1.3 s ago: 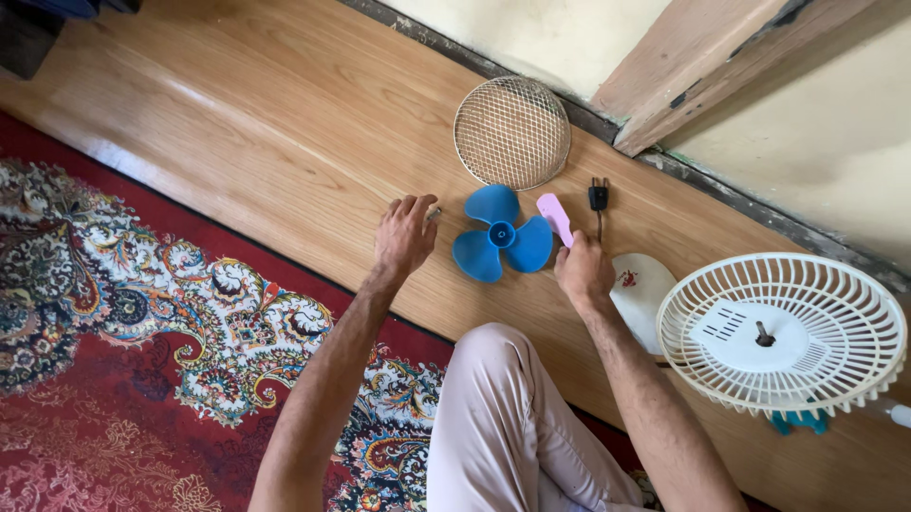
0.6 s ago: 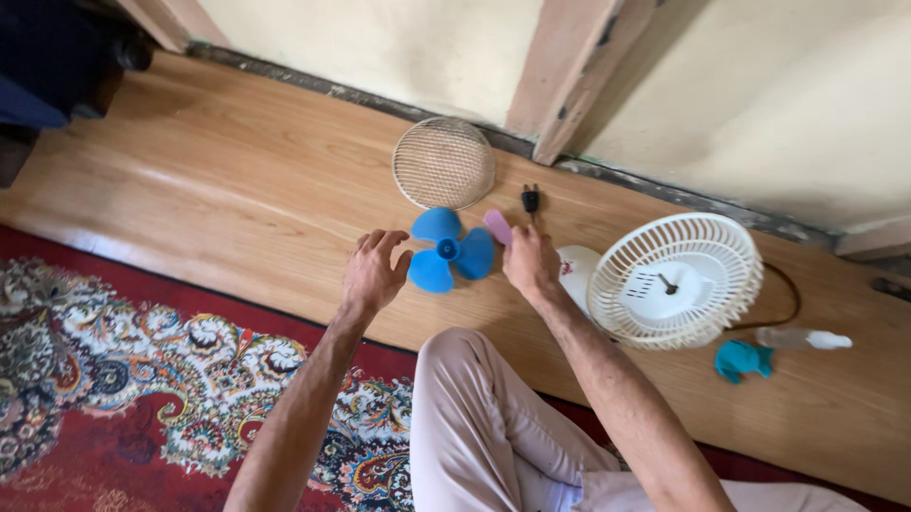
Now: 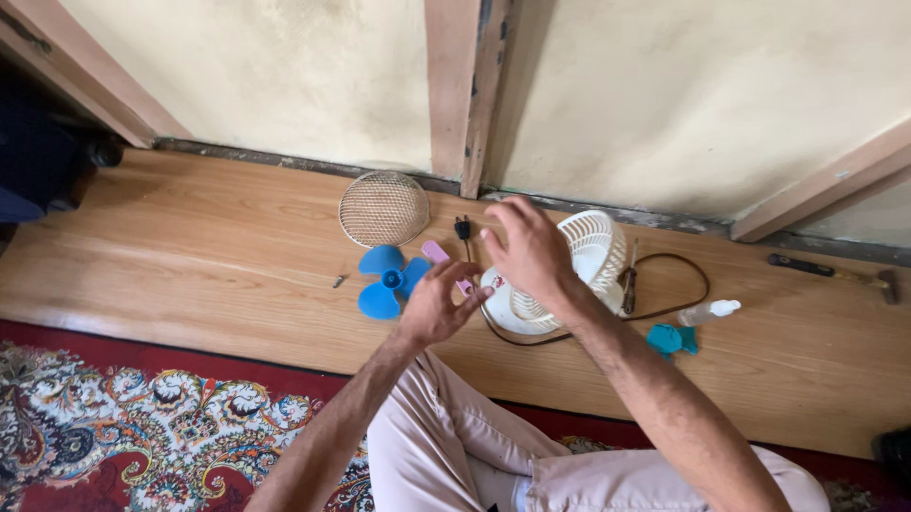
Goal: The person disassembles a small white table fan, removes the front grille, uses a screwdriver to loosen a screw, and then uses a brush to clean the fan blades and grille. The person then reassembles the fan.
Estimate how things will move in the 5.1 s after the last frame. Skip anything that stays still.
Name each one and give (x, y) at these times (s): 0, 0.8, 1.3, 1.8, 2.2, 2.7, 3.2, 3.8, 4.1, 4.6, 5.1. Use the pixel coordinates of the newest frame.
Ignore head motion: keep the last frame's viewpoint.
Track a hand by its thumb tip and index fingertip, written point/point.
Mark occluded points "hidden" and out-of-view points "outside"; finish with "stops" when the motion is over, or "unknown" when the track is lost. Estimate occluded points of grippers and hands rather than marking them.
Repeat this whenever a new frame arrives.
white fan head with motor and rear grille: (584, 263) (575, 276) (574, 271) (603, 268) (620, 272) (624, 272) (633, 274) (634, 274) (648, 273) (648, 269) (659, 262)
white oval fan base: (510, 303) (510, 303) (510, 303) (500, 288) (504, 280) (512, 278) (526, 275) (528, 272) (524, 271) (517, 271) (510, 280)
left hand: (491, 295)/(478, 270) (555, 346)/(527, 349) (563, 344)/(530, 302) (563, 318)/(547, 280) (562, 310)/(553, 276) (567, 319)/(565, 292) (572, 326)/(578, 296) (568, 328)/(578, 295) (561, 323)/(581, 289) (560, 319)/(563, 281) (551, 317)/(549, 282)
right hand: (484, 234)/(492, 214) (573, 324)/(597, 259) (568, 318)/(584, 267) (583, 311)/(610, 260) (596, 307)/(625, 269) (604, 310)/(626, 271) (622, 311)/(634, 272) (625, 307)/(634, 275) (640, 300)/(642, 273) (640, 291)/(636, 281) (659, 278)/(640, 280)

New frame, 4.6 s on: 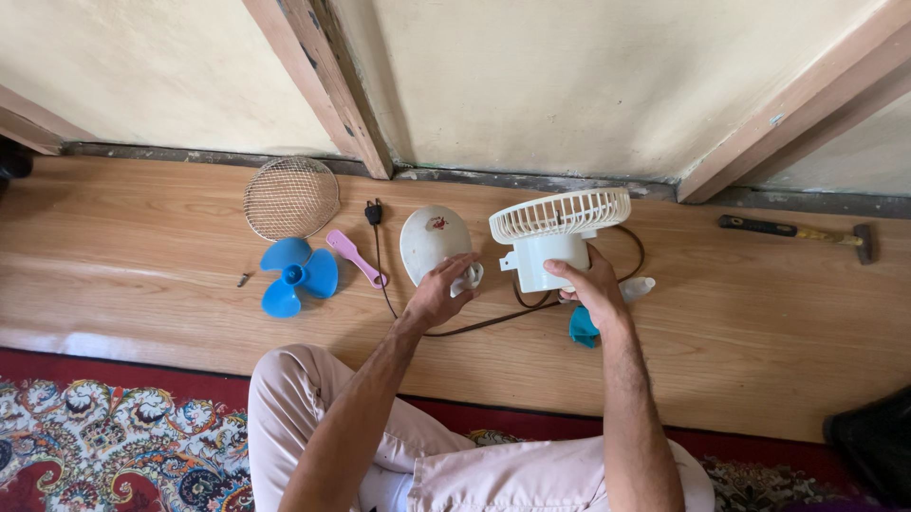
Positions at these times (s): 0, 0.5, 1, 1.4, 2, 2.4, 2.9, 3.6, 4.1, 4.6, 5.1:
white fan head with motor and rear grille: (554, 239) (562, 231) (569, 225) (556, 227) (513, 245) (503, 254) (501, 259) (471, 256) (446, 255) stops
white oval fan base: (437, 247) (427, 258) (441, 239) (445, 255) (412, 257) (402, 262) (404, 262) (349, 251) (248, 251) (178, 250) (185, 235)
left hand: (479, 297)/(479, 256) (465, 296)/(463, 259) (473, 278)/(460, 238) (465, 262)/(447, 224) (445, 283)/(434, 243) (434, 285)/(423, 247) (433, 285)/(421, 245) (383, 277)/(370, 235) (280, 269)/(257, 232) (206, 256)/(181, 228) (207, 246)/(186, 218)
right hand: (550, 264)/(560, 251) (568, 249)/(560, 250) (576, 242)/(561, 244) (567, 242)/(548, 244) (504, 265)/(514, 252) (488, 280)/(516, 256) (480, 285)/(515, 256) (467, 310)/(476, 287) (341, 301)/(351, 274) (262, 293)/(269, 266) (260, 284)/(269, 259)

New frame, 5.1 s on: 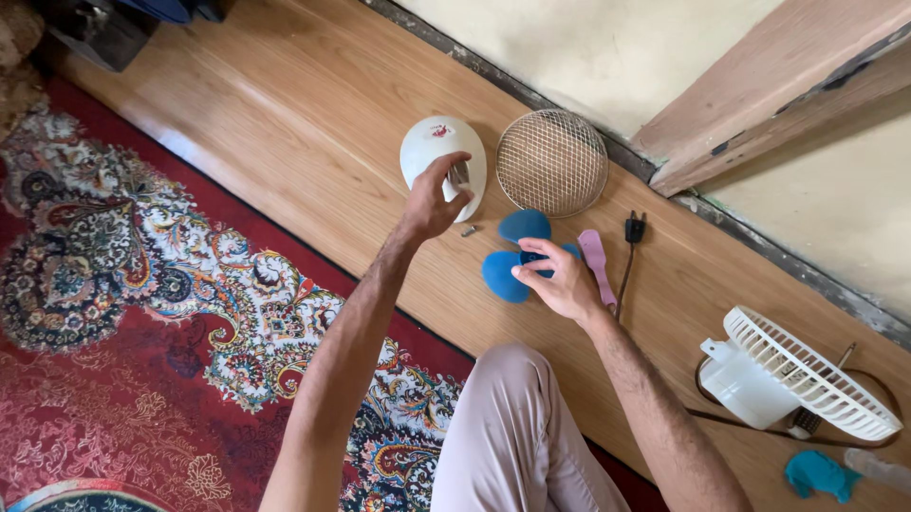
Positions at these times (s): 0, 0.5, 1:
left hand: (469, 195)/(466, 155) (472, 205)/(461, 151) (554, 257)/(552, 218)
right hand: (516, 273)/(523, 242) (532, 275)/(539, 244) (620, 313)/(626, 284)

